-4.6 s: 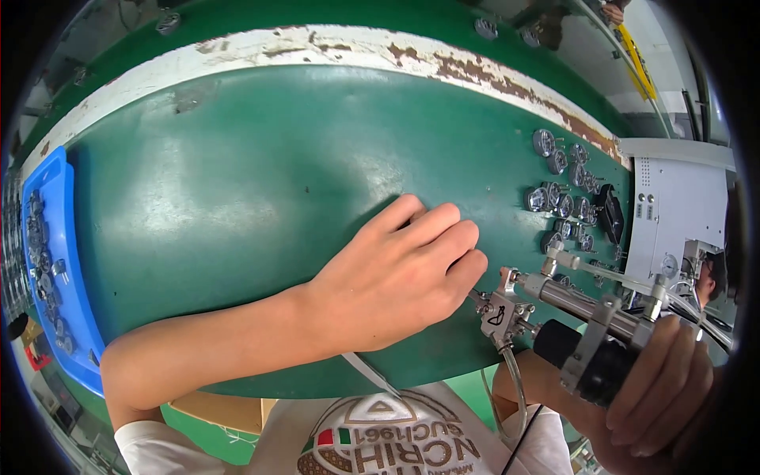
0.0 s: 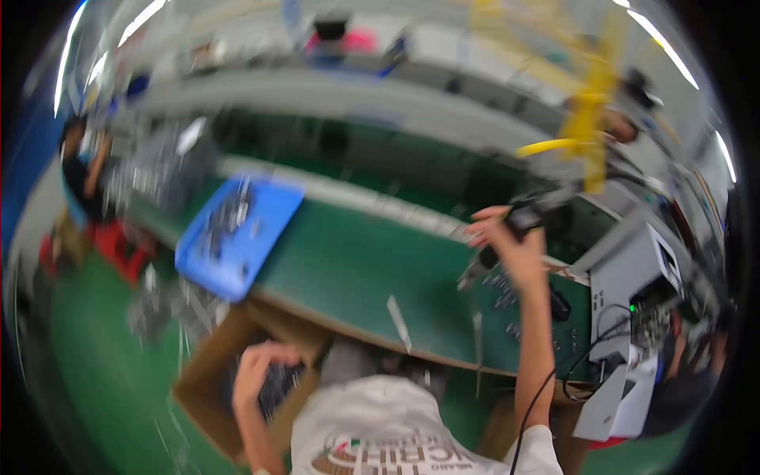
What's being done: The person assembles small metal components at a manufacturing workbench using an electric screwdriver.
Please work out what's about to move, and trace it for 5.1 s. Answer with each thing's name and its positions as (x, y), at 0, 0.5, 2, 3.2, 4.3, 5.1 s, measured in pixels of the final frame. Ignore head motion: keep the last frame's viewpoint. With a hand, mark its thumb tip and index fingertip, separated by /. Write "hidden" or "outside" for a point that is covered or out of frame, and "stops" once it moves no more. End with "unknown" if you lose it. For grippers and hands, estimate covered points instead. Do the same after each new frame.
black electric screwdriver with metal screw feeder: (517, 223) (553, 259) (507, 257) (514, 307) (477, 282) (466, 272)
small round plug component: hidden hidden (435, 255) (425, 292) stops
left hand: (272, 346)/(292, 357) (331, 402)/(332, 409) (429, 265)/(432, 259) (413, 299)/(418, 292) (413, 302)/(428, 285) (411, 303)/(426, 286)
right hand: (484, 221)/(481, 214) (566, 238)/(556, 233) (554, 237)/(541, 241) (574, 279)/(561, 281) (514, 211)/(495, 227) (491, 213)/(480, 231)

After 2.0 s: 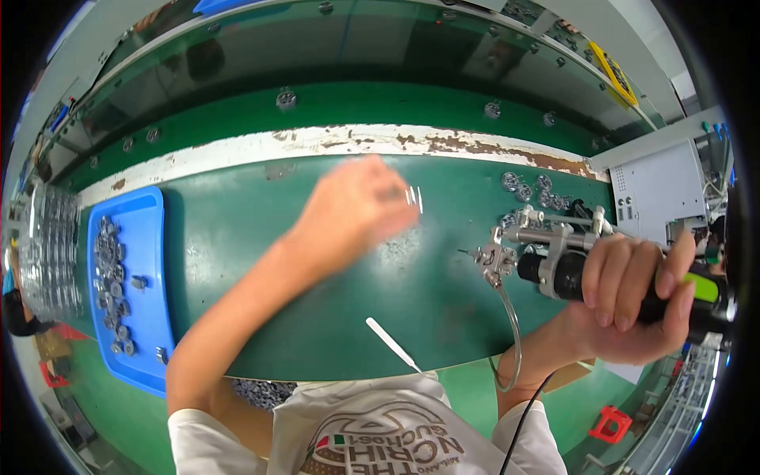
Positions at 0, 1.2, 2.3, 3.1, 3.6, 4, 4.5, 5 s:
black electric screwdriver with metal screw feeder: (594, 279) (565, 293) (528, 313) (510, 305) (481, 295) (589, 320) (571, 315) (561, 318)
small round plug component: (410, 198) (412, 268) (419, 277) (420, 275) (421, 273) (319, 257) hidden hidden
small round plug component: (152, 134) (152, 134) (152, 134) (152, 134) (152, 134) (152, 134) (152, 134) (401, 190)
left hand: (405, 218)/(406, 208) (396, 282)/(402, 273) (398, 287)/(415, 260) (396, 289)/(412, 260) (401, 288)/(413, 262) (302, 275)/(304, 248) (233, 159)/(236, 129) (393, 206)/(393, 200)
right hand: (694, 297)/(668, 280) (676, 321)/(657, 313) (698, 340)/(636, 332) (648, 310)/(591, 318) (622, 295)/(575, 295) (704, 342)/(697, 310) (671, 332)/(661, 284) (670, 358)/(651, 319)

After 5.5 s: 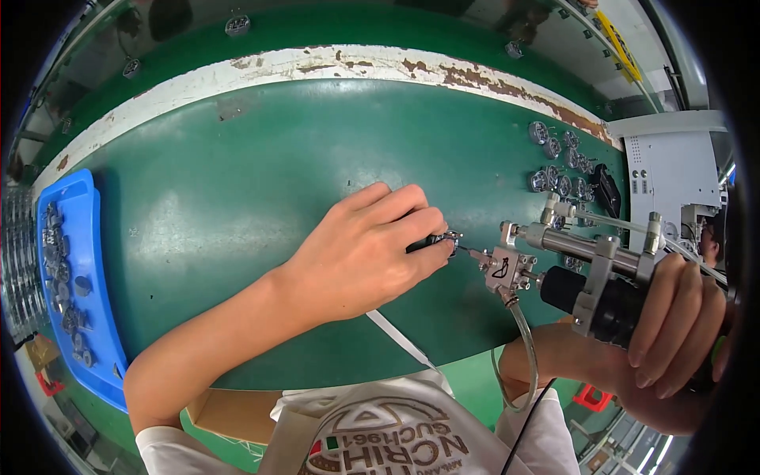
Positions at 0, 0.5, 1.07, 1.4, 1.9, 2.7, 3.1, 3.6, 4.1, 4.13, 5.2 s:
black electric screwdriver with metal screw feeder: (615, 309) (611, 296) (609, 278) (645, 323) (607, 321) (619, 308) (644, 303) (637, 298) (633, 297) (633, 295) (642, 215)
blue plastic tray of parts: (76, 285) (76, 285) (76, 285) (76, 285) (76, 285) (76, 285) (76, 285) (76, 285) (76, 285) (76, 285) (108, 248)
left hand: (424, 260)/(436, 252) (427, 263)/(437, 254) (427, 263)/(435, 256) (430, 263)/(437, 252) (421, 264)/(444, 233) (425, 258)/(437, 233) unknown

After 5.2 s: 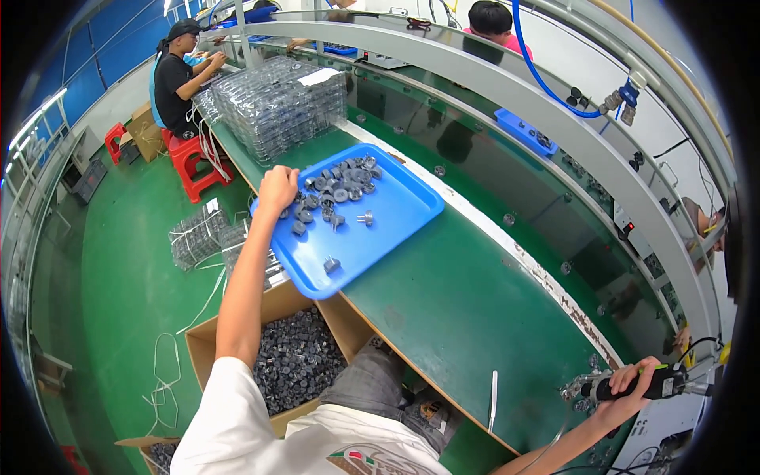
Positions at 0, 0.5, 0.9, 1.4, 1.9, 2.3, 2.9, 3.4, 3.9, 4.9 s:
black electric screwdriver with metal screw feeder: (623, 385) (621, 399) (617, 422) (628, 408) (642, 381) (638, 378) (627, 384) (614, 387) (609, 387) (608, 393)
blue plastic tray of parts: (349, 217) (364, 228) (376, 200) stops
small round plug component: (439, 171) (439, 171) (439, 171) (439, 171) (439, 171) (439, 171) (570, 340) (543, 384) stops
left hand: (297, 169)/(291, 177) (322, 168)/(319, 161) (337, 193)/(339, 179) (358, 285)/(360, 286) (350, 227)/(352, 231) (542, 263)/(543, 256) (550, 344)/(557, 343) (527, 389)/(536, 384) stops
right hand: (652, 363)/(644, 363) (651, 378)/(639, 378) (633, 404)/(623, 405) (636, 387)/(627, 386) (652, 358)/(642, 357) (654, 361)/(643, 359) (672, 379)/(654, 370) (667, 373)/(656, 364) (663, 375)/(651, 367) (659, 391)/(648, 384)

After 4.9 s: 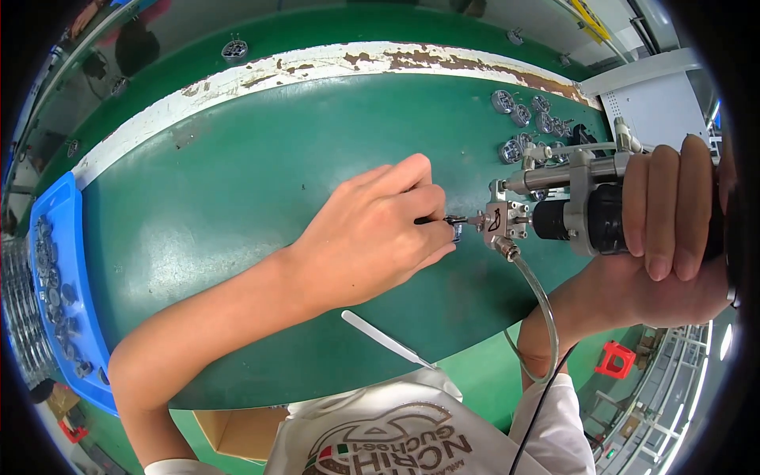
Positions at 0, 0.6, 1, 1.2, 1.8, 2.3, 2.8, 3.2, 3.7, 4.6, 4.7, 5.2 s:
black electric screwdriver with metal screw feeder: (612, 218) (630, 273) (615, 272) (608, 265) (663, 287) (663, 293) (666, 269) (636, 260) (610, 247) (618, 275) (616, 278) (600, 275)
small round plug component: (454, 229) (454, 229) (453, 233) (451, 229) (167, 259) hidden hidden hidden hidden hidden hidden hidden
small round plug component: (235, 49) (235, 49) (235, 49) (235, 49) (235, 49) (235, 49) (437, 101) (446, 237) stops
left hand: (434, 248)/(438, 239) (431, 248)/(455, 216) (428, 252)/(452, 217) (429, 250)/(453, 216) (235, 218)/(235, 181) (269, 74)/(277, 46) (418, 122)/(427, 110) (421, 256)/(438, 245) (426, 256)/(439, 244) (429, 255)/(450, 225) stops

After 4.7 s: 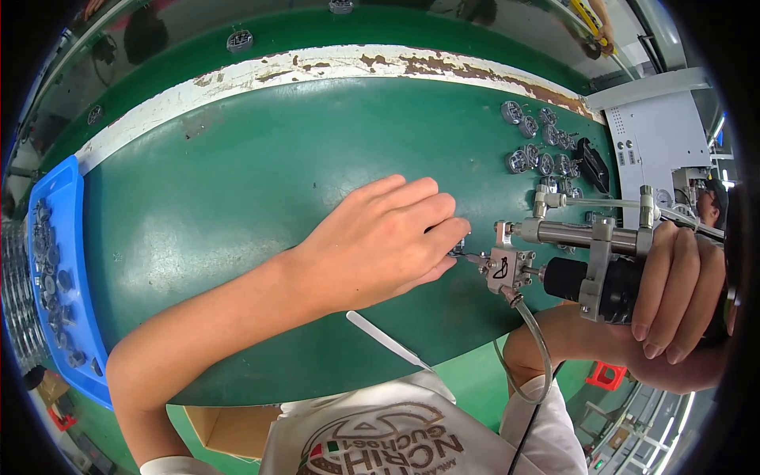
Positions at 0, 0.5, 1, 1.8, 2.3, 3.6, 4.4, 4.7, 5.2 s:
black electric screwdriver with metal screw feeder: (617, 287) (604, 284) (651, 287) (649, 285) (648, 301) (605, 267) (586, 294) (582, 287) (650, 308)
small round plug component: (457, 247) (459, 247) (391, 226) hidden hidden hidden hidden hidden hidden
small round plug component: (95, 115) (95, 115) (95, 115) (232, 94) (302, 98) (426, 241) (434, 251) (431, 248) hidden
left hand: (434, 261)/(456, 232) (434, 262)/(456, 233) (375, 249)/(391, 209) (156, 77)/(159, 57) (325, 114)/(326, 55) (414, 267)/(419, 249) (406, 264)/(446, 215) (412, 263)/(436, 221) (285, 217)/(315, 168)

